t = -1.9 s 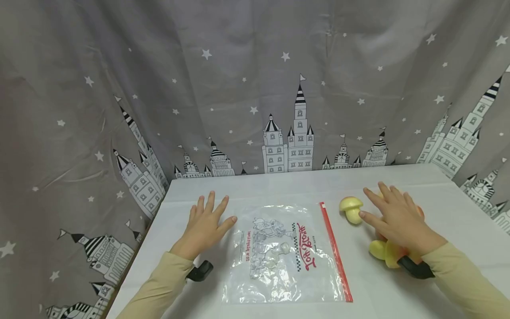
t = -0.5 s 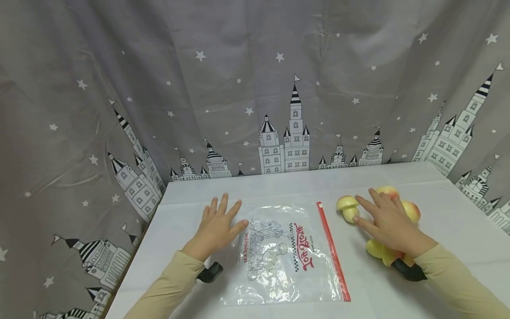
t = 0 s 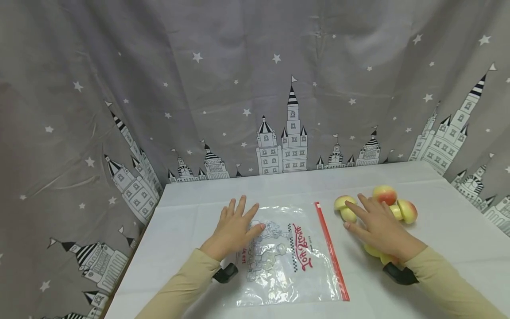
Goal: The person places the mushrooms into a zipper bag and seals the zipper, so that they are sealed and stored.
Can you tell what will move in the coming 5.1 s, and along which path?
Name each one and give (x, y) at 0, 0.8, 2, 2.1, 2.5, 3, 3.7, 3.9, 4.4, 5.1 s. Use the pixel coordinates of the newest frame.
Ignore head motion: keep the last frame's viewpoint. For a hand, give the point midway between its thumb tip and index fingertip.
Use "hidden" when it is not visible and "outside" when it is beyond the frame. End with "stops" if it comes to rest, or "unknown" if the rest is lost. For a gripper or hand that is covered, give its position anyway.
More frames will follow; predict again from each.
right hand: (335, 213) (324, 225) (318, 245) (318, 246) (318, 247) (319, 247) (321, 247) (324, 248) (320, 253) (315, 260)

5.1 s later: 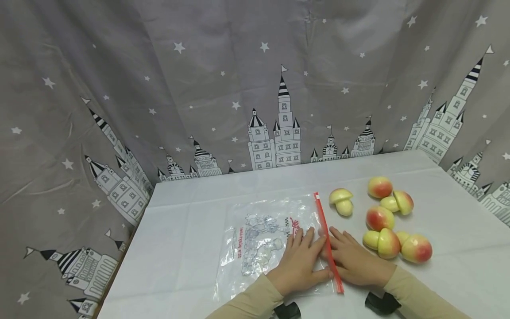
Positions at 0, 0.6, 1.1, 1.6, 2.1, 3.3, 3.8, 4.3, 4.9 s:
left hand: (319, 253) (313, 248) (310, 248) (305, 243) (304, 242) (300, 237) stops

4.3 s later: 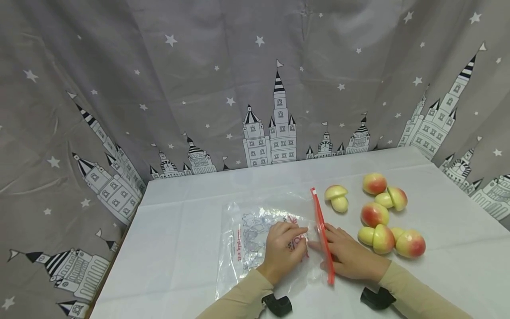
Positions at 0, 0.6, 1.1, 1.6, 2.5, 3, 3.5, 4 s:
right hand: (305, 254) (308, 250) (317, 218) (326, 186) (322, 184) (319, 189) stops

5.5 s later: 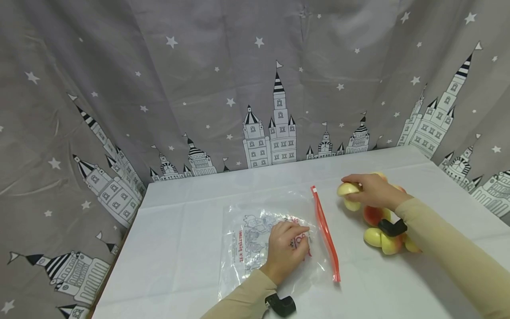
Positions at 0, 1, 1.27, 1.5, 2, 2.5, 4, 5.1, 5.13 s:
yellow and red toy mushroom: (350, 196) (343, 204) (339, 210) (337, 216) (331, 219) (324, 219) (300, 221) (294, 218) (293, 218)
right hand: (333, 189) (325, 198) (323, 205) (320, 210) (314, 213) (309, 213) (287, 216) (281, 214) (281, 214)

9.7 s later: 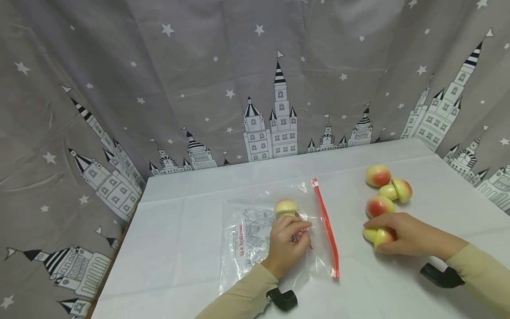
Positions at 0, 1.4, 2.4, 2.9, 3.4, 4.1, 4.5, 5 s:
yellow and red toy mushroom: (381, 237) (360, 225) (331, 222) (319, 215) (311, 213) stops
right hand: (360, 238) (341, 224) (313, 222) (303, 217) (297, 212) (297, 209) (302, 210) (308, 212)

